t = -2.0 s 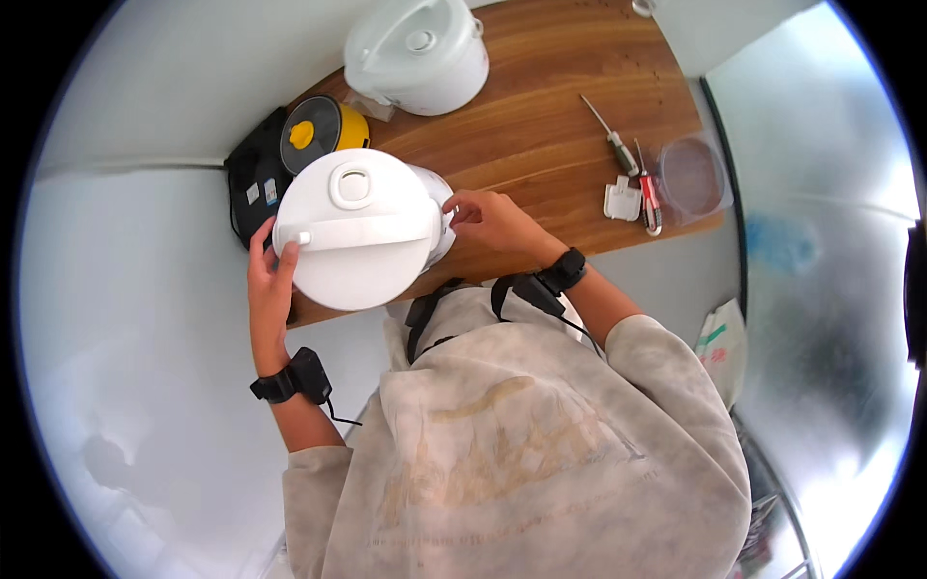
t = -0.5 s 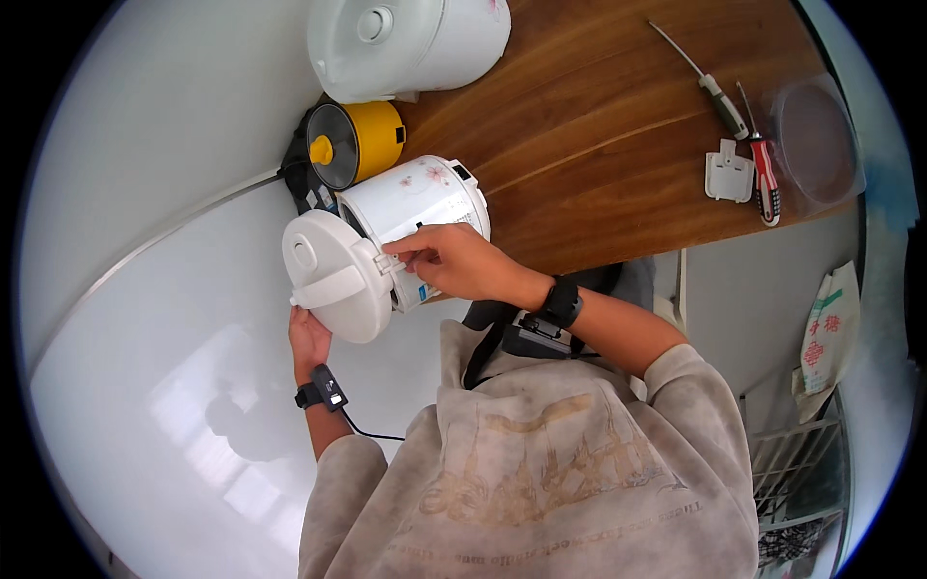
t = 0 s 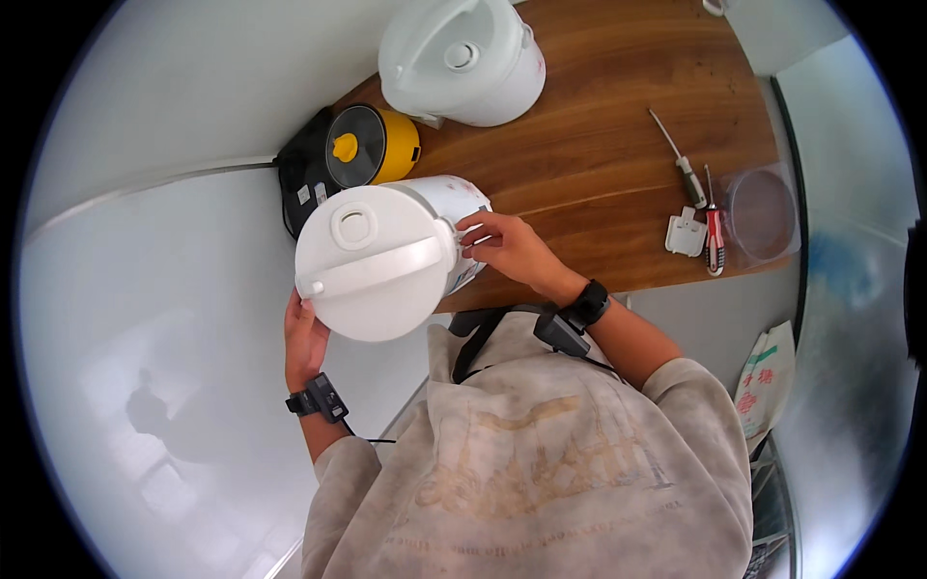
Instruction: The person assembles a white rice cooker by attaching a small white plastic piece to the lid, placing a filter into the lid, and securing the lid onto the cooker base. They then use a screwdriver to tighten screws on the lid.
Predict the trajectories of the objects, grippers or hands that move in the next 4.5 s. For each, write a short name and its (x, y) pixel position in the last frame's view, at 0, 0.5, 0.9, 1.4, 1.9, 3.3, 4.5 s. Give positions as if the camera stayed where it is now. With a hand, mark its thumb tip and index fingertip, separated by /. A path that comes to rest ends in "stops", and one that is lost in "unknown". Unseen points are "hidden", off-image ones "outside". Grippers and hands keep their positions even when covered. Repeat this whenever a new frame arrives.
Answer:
white round rice cooker lid with metal inner plate: (372, 263) (412, 242) (480, 226) (510, 196) (417, 220) hidden (609, 184)
left hand: (305, 296)/(311, 273) (408, 282)/(391, 220) (479, 265)/(460, 228) (499, 252)/(477, 208) (501, 245)/(491, 213) (500, 240)/(482, 205) (438, 282)/(446, 274)
right hand: (472, 253)/(459, 231) (473, 256)/(455, 210) (499, 229)/(497, 209) (512, 213)/(509, 184) (454, 208)/(446, 187) unknown

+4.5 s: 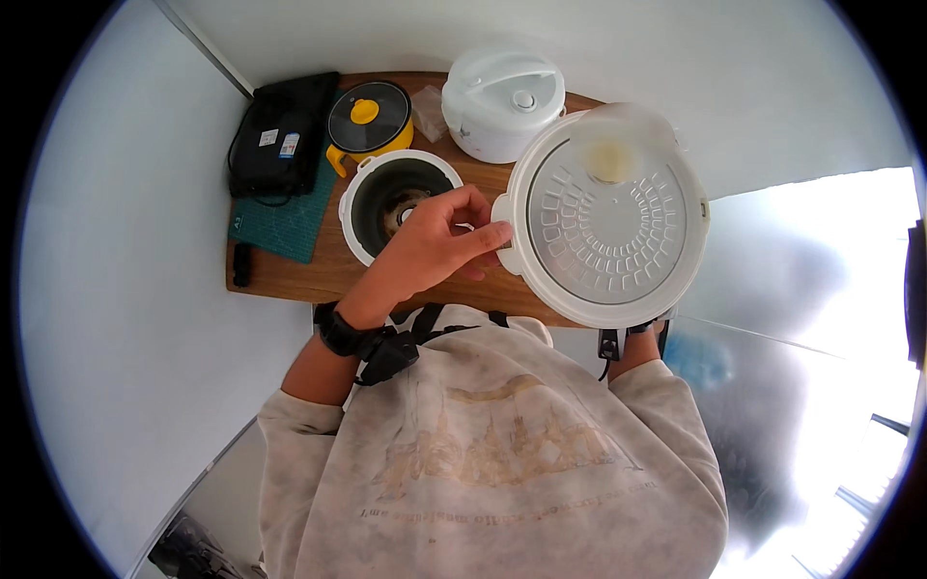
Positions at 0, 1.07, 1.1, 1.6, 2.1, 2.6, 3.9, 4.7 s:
white round rice cooker lid with metal inner plate: (605, 217) (608, 220) (611, 219) (637, 195) (630, 191) (620, 193) (550, 173) (537, 197)
left hand: (505, 229)/(497, 230) (491, 208)/(501, 211) (490, 209)/(501, 211) (503, 198)/(512, 204) (499, 194)/(507, 196) (495, 196)/(502, 198) (509, 227)/(509, 208) (502, 215)/(507, 185)
right hand: (600, 269)/(608, 239) (611, 282)/(624, 248) (610, 278)/(623, 244) (617, 263)/(629, 228) (608, 267)/(622, 231) (608, 268)/(622, 233) (592, 165)/(556, 180) (587, 199)/(552, 216)

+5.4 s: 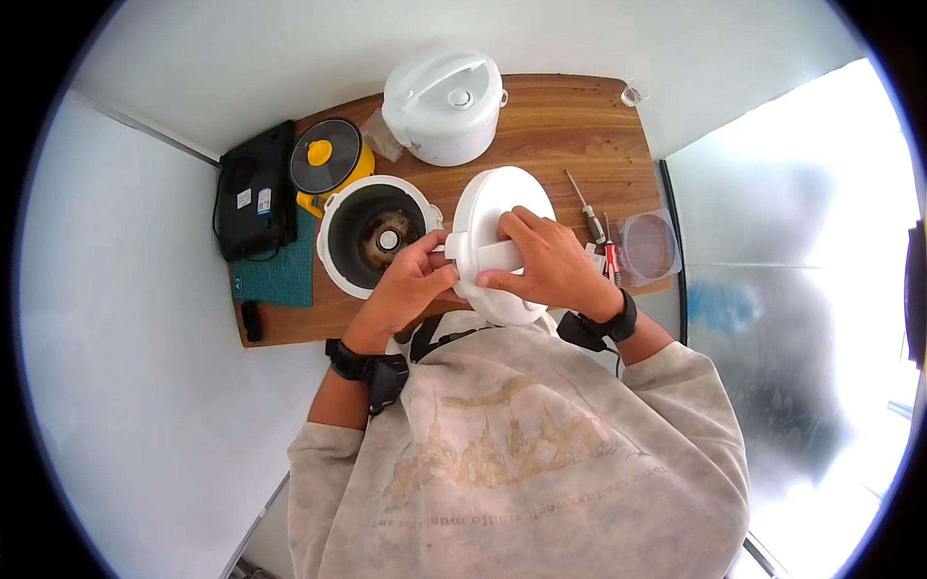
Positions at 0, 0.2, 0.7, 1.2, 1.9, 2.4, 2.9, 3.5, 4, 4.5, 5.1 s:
white round rice cooker lid with metal inner plate: (504, 243) (506, 256) (510, 258) (529, 275) (507, 296) (509, 280) (491, 268) (479, 276) (463, 268) (488, 251) (503, 251)
left hand: (456, 264)/(466, 239) (456, 270)/(466, 246) (458, 233)/(466, 217) (486, 251)/(485, 244) (467, 271)/(467, 277) (466, 262)/(464, 265) (447, 256)/(448, 257) (440, 261)/(432, 258) (438, 254)/(427, 252) (446, 257)/(442, 245) (461, 251)/(463, 230)
right hand: (480, 282)/(508, 239) (474, 283)/(507, 255) (520, 197)/(503, 227) (562, 229)/(535, 230) (567, 285)/(551, 285) (546, 278)/(554, 259) (553, 349)/(555, 350) (493, 395)/(491, 393) (485, 392)/(484, 394) (500, 348)/(501, 348) (568, 318)/(565, 302)

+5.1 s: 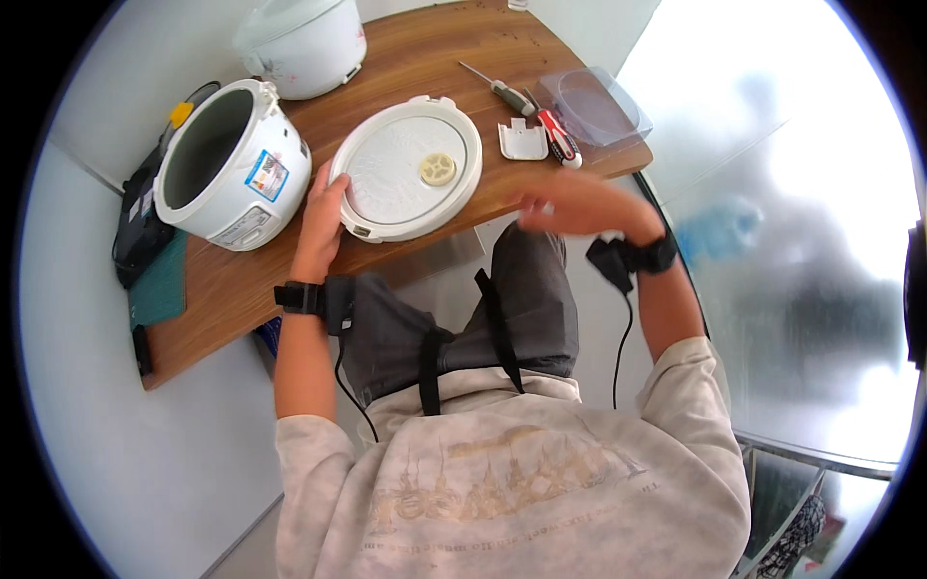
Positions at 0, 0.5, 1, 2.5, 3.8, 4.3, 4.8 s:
white round rice cooker lid with metal inner plate: (406, 169) (412, 176) (411, 186) (412, 207) (399, 180) (395, 182) (388, 178)
gray-handled screwdriver: (498, 88) (499, 86) (478, 69) (563, 136) (550, 198) (536, 223) (524, 219)
left hand: (344, 175)/(347, 157) (349, 171)/(350, 154) (347, 168)/(351, 151) (355, 155)/(364, 150) (455, 218)/(436, 164) (454, 223)/(435, 168) (440, 226)/(455, 169)
right hand: (525, 217)/(513, 201) (511, 100)/(504, 83) (496, 80)/(499, 76) (573, 138)/(565, 141) (554, 203)/(552, 195) (543, 225)/(535, 226) (531, 231)/(534, 223)

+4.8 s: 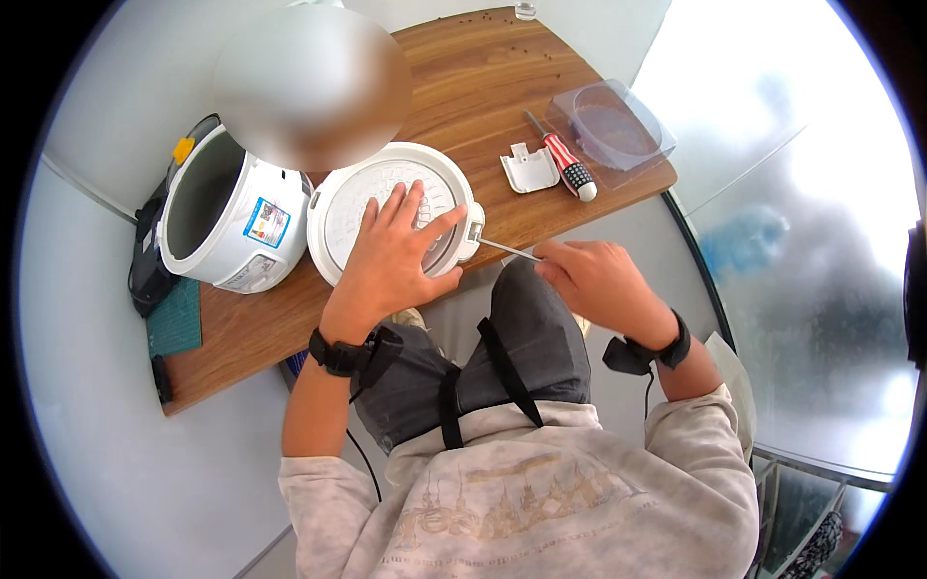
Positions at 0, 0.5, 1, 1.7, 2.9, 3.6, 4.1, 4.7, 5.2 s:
white round rice cooker lid with metal inner plate: (392, 220) (385, 209) (385, 207) (393, 198) (378, 197) stops
gray-handled screwdriver: (537, 259) (524, 262) (529, 257) (522, 267) (487, 282) (484, 283) (479, 288) (480, 280) (503, 296)
left hand: (449, 267)/(462, 207) (437, 265)/(455, 206) (399, 214)/(404, 195) (316, 249)/(343, 233) (376, 236)/(402, 209) (375, 236)/(402, 212) (371, 240)/(399, 216) (375, 236)/(403, 212) (377, 238)/(407, 210)
right hand: (546, 271)/(549, 261) (529, 272)/(533, 263) (535, 267)/(535, 257) (530, 269)/(525, 273) (495, 286)/(486, 295) (490, 291)/(484, 290) (485, 300)/(484, 288) (485, 294)/(483, 280) (512, 306)/(506, 288)

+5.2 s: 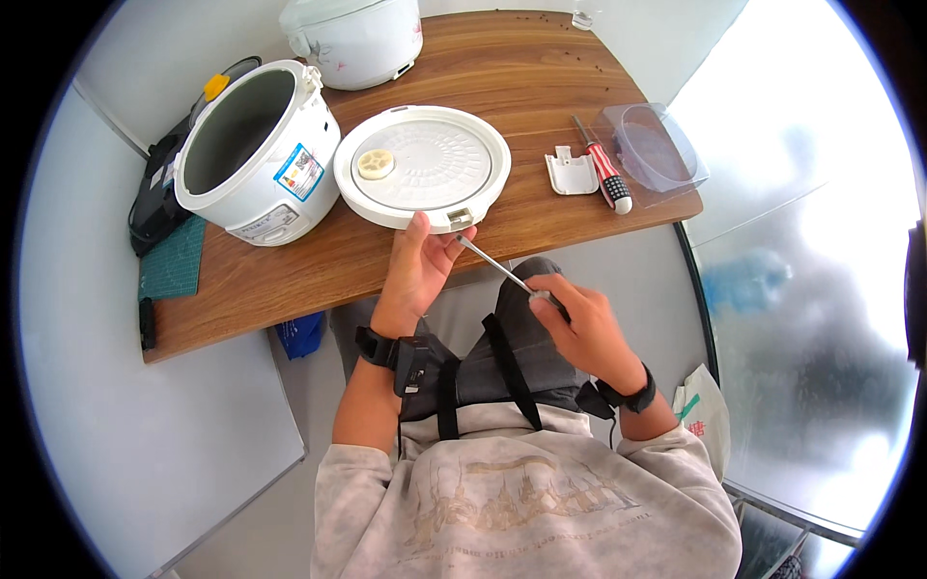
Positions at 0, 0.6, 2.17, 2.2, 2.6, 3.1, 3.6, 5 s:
white round rice cooker lid with metal inner plate: (422, 166) (440, 166) (441, 168) (441, 168) (439, 171) (455, 174) (449, 183) (439, 183)
gray-handled screwdriver: (532, 291) (611, 241) (557, 259) (557, 261) (585, 250) (561, 209) (524, 181) (576, 267)
left hand: (413, 210)/(444, 188) (435, 223)/(455, 194) (416, 207)/(455, 184) (416, 207)/(455, 183) (416, 213)/(456, 188) (498, 223)/(508, 223) (450, 283)/(452, 277) (470, 249)/(467, 240)
right hand: (539, 302)/(536, 283) (615, 267)/(610, 228) (586, 273)/(568, 256) (584, 271)/(566, 255) (596, 254)/(583, 240) (564, 227)/(563, 205) (516, 215)/(524, 177) (602, 289)/(583, 270)

